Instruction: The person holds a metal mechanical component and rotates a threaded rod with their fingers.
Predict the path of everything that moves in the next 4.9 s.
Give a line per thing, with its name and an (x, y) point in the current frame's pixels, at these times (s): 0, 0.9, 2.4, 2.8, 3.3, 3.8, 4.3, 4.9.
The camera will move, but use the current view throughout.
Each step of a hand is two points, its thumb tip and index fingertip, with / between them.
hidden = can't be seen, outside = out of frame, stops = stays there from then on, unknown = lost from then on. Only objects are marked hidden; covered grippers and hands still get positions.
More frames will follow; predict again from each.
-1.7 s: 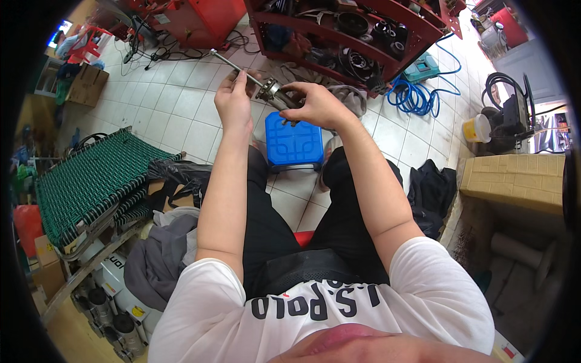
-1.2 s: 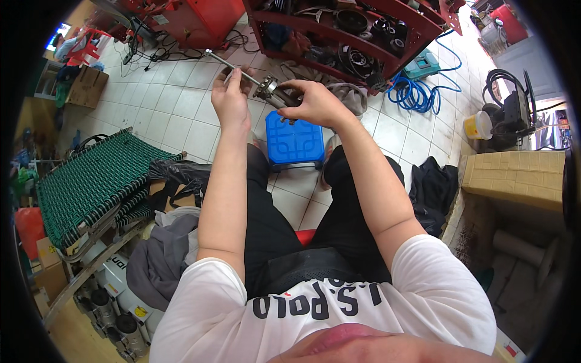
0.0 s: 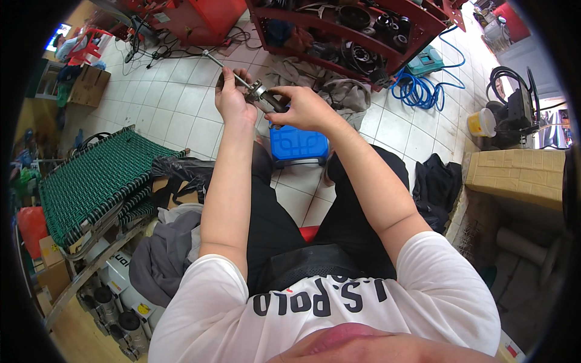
metal bearing puller with threaded rod: (257, 92) (252, 89) (244, 87) stops
left hand: (223, 68)/(232, 71) (220, 68)/(227, 70) (210, 73)/(224, 75) (208, 73)/(223, 73) (215, 72)/(228, 74) (212, 72)/(227, 70) stops
right hand: (272, 117)/(273, 93) (265, 118)/(270, 91) (262, 111)/(274, 82) stops

